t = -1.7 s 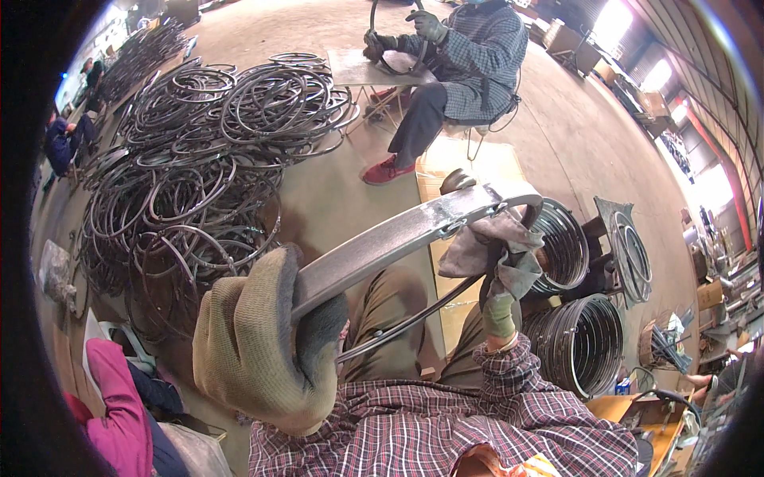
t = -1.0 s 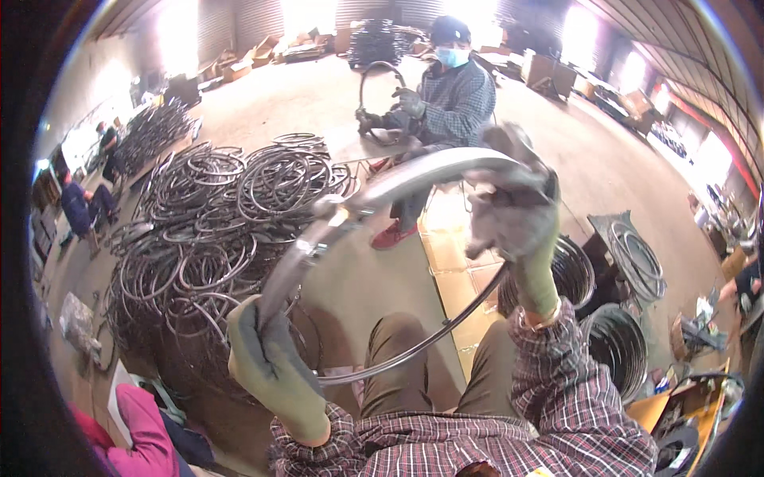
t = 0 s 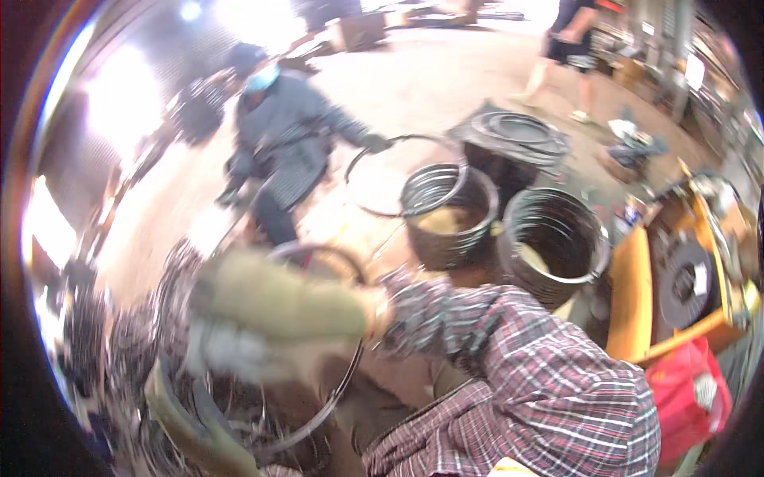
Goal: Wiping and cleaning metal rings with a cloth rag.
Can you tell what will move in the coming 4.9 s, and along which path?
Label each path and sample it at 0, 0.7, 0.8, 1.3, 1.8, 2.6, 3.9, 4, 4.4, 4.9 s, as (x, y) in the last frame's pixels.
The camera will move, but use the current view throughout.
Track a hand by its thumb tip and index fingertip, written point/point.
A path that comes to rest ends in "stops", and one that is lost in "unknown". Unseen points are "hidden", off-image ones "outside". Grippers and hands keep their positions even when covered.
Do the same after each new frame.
metal ring: (313, 250) (248, 287) (252, 261) (251, 273) (253, 270) (240, 248) (265, 255) (260, 261) (264, 257) (264, 393)
gray cloth rag: (233, 348) (278, 271) (323, 249) (313, 249) (306, 247) (350, 258) (347, 265) (349, 261) (347, 261) (289, 238)
left hand: (184, 385)/(160, 361) (237, 303)/(224, 299) (217, 328)/(205, 321) (231, 321)/(217, 314) (237, 310)/(222, 298) (201, 318)/(188, 312) (223, 317)/(209, 315) (222, 316)/(207, 314) (228, 331)/(207, 322) (254, 319)/(232, 303)
right hand: (220, 319)/(201, 306) (295, 262)/(274, 232) (326, 261)/(324, 227) (315, 252)/(307, 211) (309, 252)/(298, 216) (356, 252)/(347, 246) (352, 249)/(343, 247) (356, 251)/(348, 247) (355, 260)/(355, 253) (293, 238)/(276, 211)

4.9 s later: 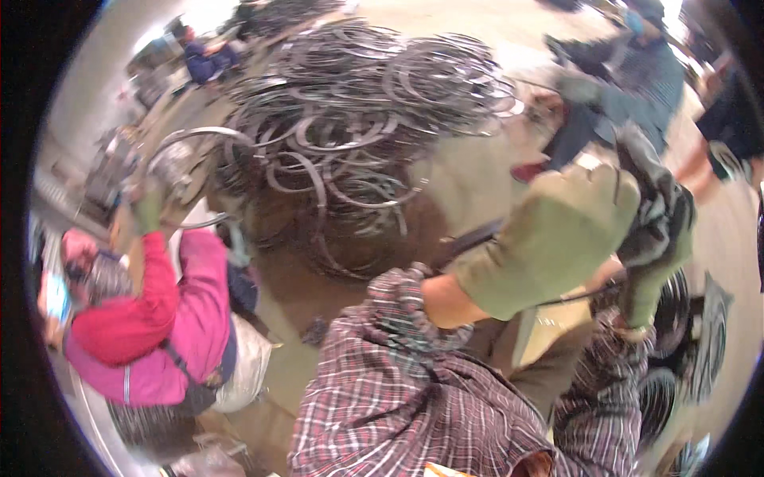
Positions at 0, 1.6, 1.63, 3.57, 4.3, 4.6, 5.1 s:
metal ring: (480, 236) (603, 186) (588, 180) (584, 156) (532, 140) (621, 185) (605, 180)
gray cloth rag: (652, 203) (612, 196) (594, 182) (580, 172) (588, 189) (627, 215) (614, 206)
left hand: (601, 213)/(613, 184) (569, 188)/(572, 165) (568, 187)/(572, 164) (544, 160)/(532, 134) (452, 166)/(456, 121) (579, 189)/(570, 150) (561, 184)/(546, 154)
right hand: (654, 207)/(670, 181) (604, 201)/(642, 169) (609, 201)/(647, 171) (595, 202)/(620, 165) (604, 189)/(610, 161) (648, 220)/(626, 197) (606, 214)/(638, 197)

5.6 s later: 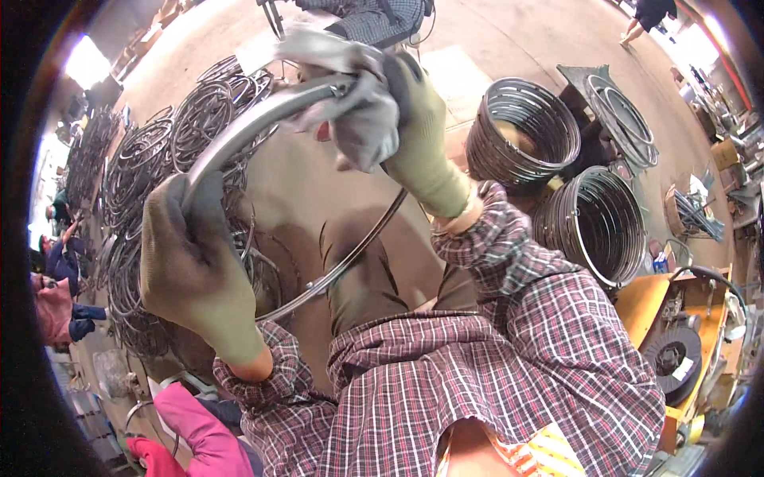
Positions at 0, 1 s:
metal ring: (263, 117) (233, 123)
gray cloth rag: (356, 105) (355, 201)
left hand: (207, 186)/(183, 179) (152, 218)/(133, 208)
right hand: (355, 117)/(372, 71) (356, 196)/(350, 176)

